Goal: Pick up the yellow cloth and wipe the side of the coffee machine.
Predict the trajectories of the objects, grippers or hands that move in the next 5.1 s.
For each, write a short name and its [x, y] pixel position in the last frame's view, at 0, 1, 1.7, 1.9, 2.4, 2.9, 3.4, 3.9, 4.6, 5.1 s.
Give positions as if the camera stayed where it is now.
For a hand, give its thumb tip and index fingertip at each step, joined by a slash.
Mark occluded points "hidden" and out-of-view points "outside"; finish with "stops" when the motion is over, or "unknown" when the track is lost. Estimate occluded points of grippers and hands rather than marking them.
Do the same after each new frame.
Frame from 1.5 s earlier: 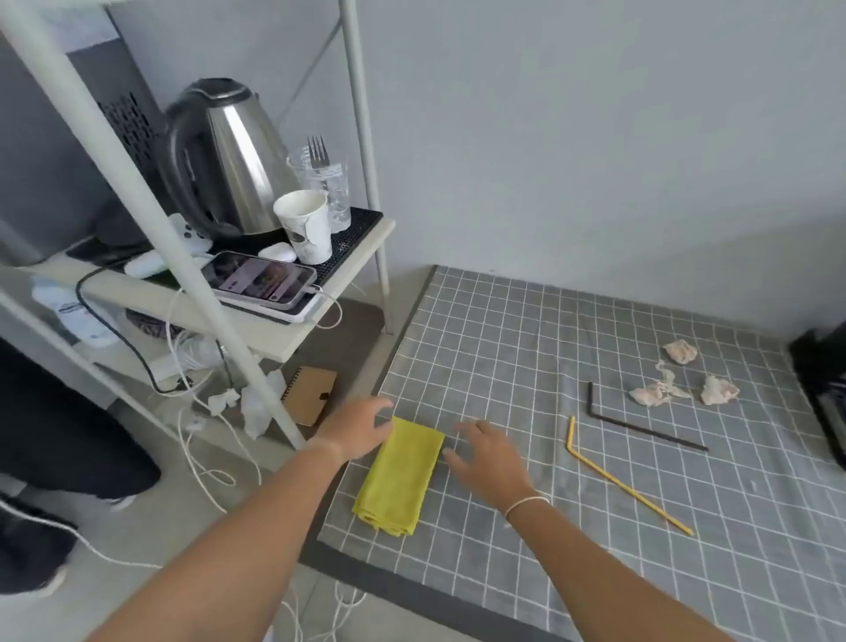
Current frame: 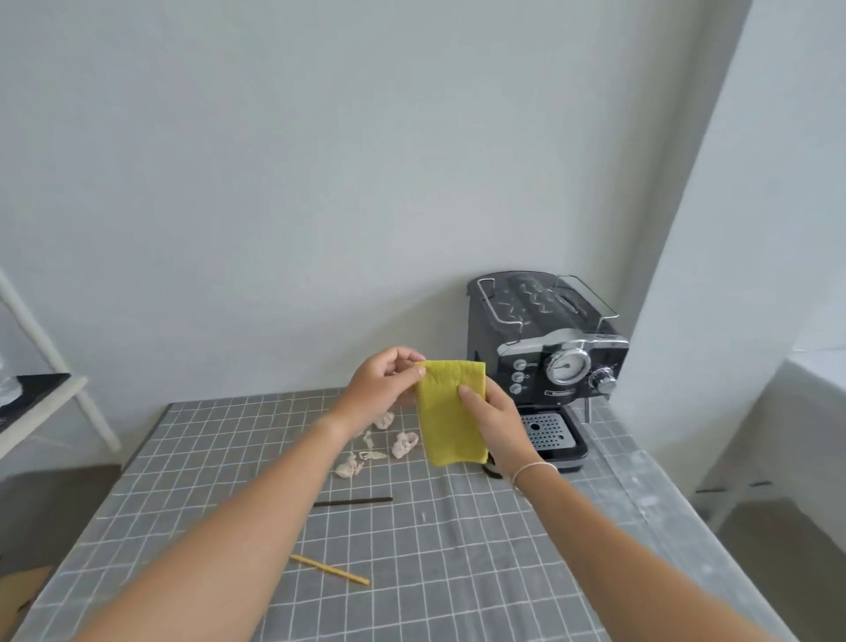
yellow cloth: [451, 412] [618, 303] [602, 311] [592, 317] [558, 331] [611, 349] [598, 352] [571, 390] [586, 351] [588, 359]
black coffee machine: [542, 364] [512, 387] [499, 388] [482, 392] [467, 398] [465, 390] [450, 392] stops
left hand: [422, 369]/[426, 364] [496, 290]/[490, 287] [480, 297]/[485, 295] [470, 292]/[483, 288] [470, 285]/[481, 284] [453, 286]/[460, 288] [450, 276]/[450, 293] [458, 280]/[458, 299] [465, 281]/[454, 305] [587, 282]/[579, 272]
right hand: [459, 387]/[451, 386] [606, 273]/[599, 283] [593, 286]/[600, 291] [585, 289]/[592, 297] [560, 309]/[559, 311] [614, 328]/[606, 327] [588, 358]/[591, 338] [557, 412]/[567, 385] [570, 363]/[583, 336] [571, 371]/[585, 344]

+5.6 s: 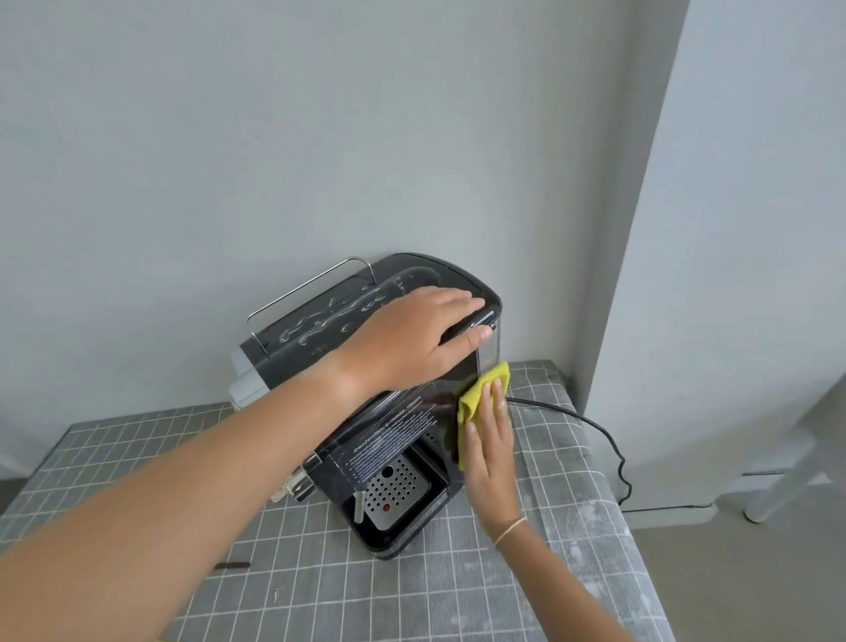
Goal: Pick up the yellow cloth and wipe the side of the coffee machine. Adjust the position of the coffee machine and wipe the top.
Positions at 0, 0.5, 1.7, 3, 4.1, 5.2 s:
yellow cloth: [478, 401] [483, 412] [435, 425] [463, 391] [489, 388] [456, 609]
black coffee machine: [375, 397] [379, 392] [383, 387] [378, 391] [377, 398] [330, 428]
left hand: [485, 328]/[487, 295] [487, 331]/[486, 303] [470, 309]/[480, 307] [472, 306]/[481, 310] [472, 311]/[484, 313] [301, 282]/[308, 307]
right hand: [467, 421]/[483, 380] [490, 403]/[498, 373] [426, 444]/[454, 404] [450, 399]/[483, 363] [478, 399]/[502, 363] [446, 467]/[425, 475]

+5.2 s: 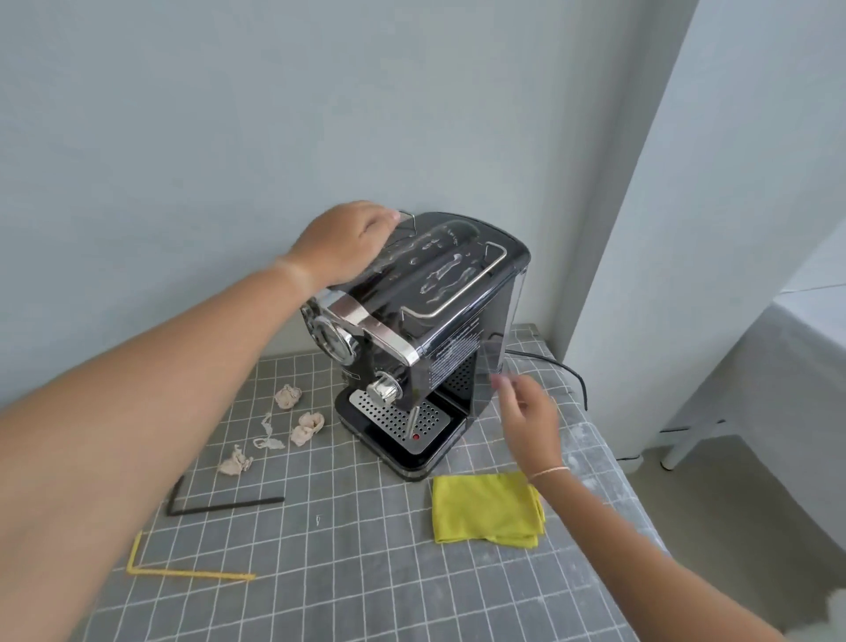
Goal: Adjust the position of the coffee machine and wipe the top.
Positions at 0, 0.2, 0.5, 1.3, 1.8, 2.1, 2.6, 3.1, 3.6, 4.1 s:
yellow cloth: [486, 508] [486, 508] [486, 508] [486, 508] [486, 508] [486, 508] [486, 508] [486, 508] [485, 506] [546, 454]
black coffee machine: [416, 338] [404, 337] [399, 333] [405, 333] [446, 330] [467, 333] [469, 335] [467, 337] [466, 336] [455, 355]
left hand: [391, 213]/[382, 241] [343, 205]/[334, 233] [326, 224]/[339, 236] [318, 269]/[324, 269] [351, 290]/[358, 288] [380, 283]/[386, 281] [382, 279]/[386, 278] [390, 264]/[376, 251] [383, 265]/[378, 274] [384, 277]/[386, 286]
right hand: [497, 378]/[482, 385] [519, 280]/[503, 291] [470, 268]/[468, 279] [477, 236]/[471, 238] [495, 229]/[486, 230] [519, 240]/[511, 241] [525, 244]/[523, 250] [490, 458]/[484, 437] [454, 527]/[438, 489] [558, 416]/[552, 407]

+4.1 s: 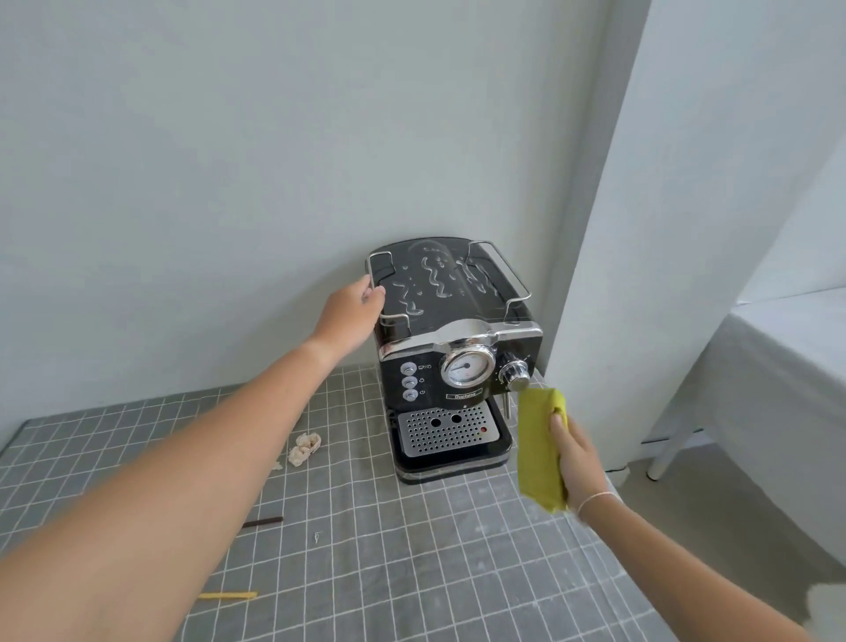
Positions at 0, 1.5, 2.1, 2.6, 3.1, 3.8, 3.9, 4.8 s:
yellow cloth: [541, 446] [475, 264] [467, 234] [466, 249] [463, 229] [454, 230] [462, 225] [481, 243]
black coffee machine: [452, 352] [457, 332] stops
left hand: [384, 282]/[387, 290] [378, 248]/[380, 231] [380, 248]/[393, 249] [381, 249]/[386, 240] [381, 250]/[386, 244] [382, 250]/[387, 244] [382, 249]/[386, 241] [380, 247]/[382, 256]
right hand: [551, 408]/[545, 402] [431, 259]/[417, 244] [435, 217]/[437, 228] [421, 236]/[411, 231] [437, 217]/[434, 226] [426, 216]/[420, 229] [438, 211]/[437, 229] [467, 223]/[451, 231]

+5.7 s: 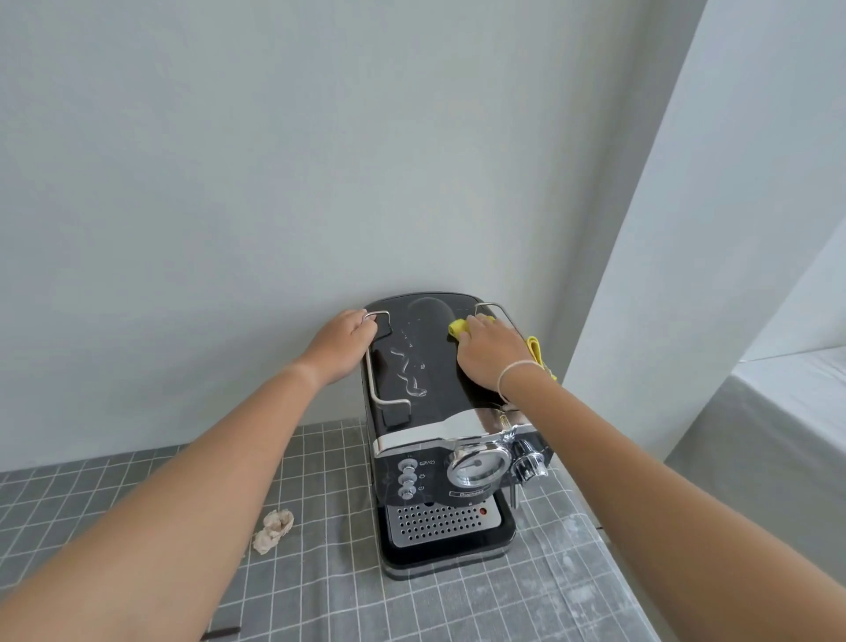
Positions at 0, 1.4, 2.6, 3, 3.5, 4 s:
right hand: [471, 329]/[470, 333] [468, 324]/[459, 318] [472, 329]/[467, 332] [470, 322]/[477, 317] [454, 322]/[494, 313] [450, 315]/[498, 311]

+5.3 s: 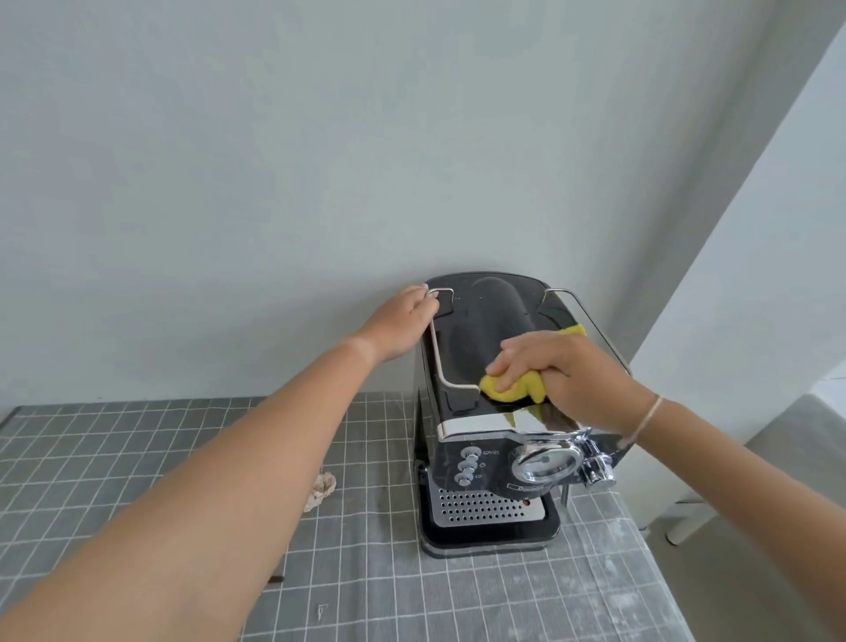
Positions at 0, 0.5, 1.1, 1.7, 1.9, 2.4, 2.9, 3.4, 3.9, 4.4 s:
yellow cloth: [526, 376] [531, 382] [533, 386] [570, 403] [622, 435] [618, 426] [634, 402] [612, 380] [608, 373] [575, 301]
black coffee machine: [505, 412] [509, 411] [505, 412] [506, 417] [506, 418] [512, 421] [511, 416] [509, 413] [508, 412] [520, 420]
left hand: [435, 299]/[440, 310] [434, 299]/[437, 298] [434, 300]/[435, 296] [434, 301]/[439, 301] [431, 298]/[424, 298] [509, 303]/[499, 277] [514, 312]/[503, 289] [511, 312]/[504, 288] [510, 312]/[505, 289] [517, 321]/[514, 295]
right hand: [539, 368]/[497, 388] [544, 369]/[503, 392] [527, 386]/[495, 414] [573, 414]/[526, 396] [584, 461]/[561, 403] [629, 429]/[614, 392] [625, 366]/[608, 356] [608, 376]/[589, 376] [604, 366]/[581, 373] [568, 294]/[550, 284]

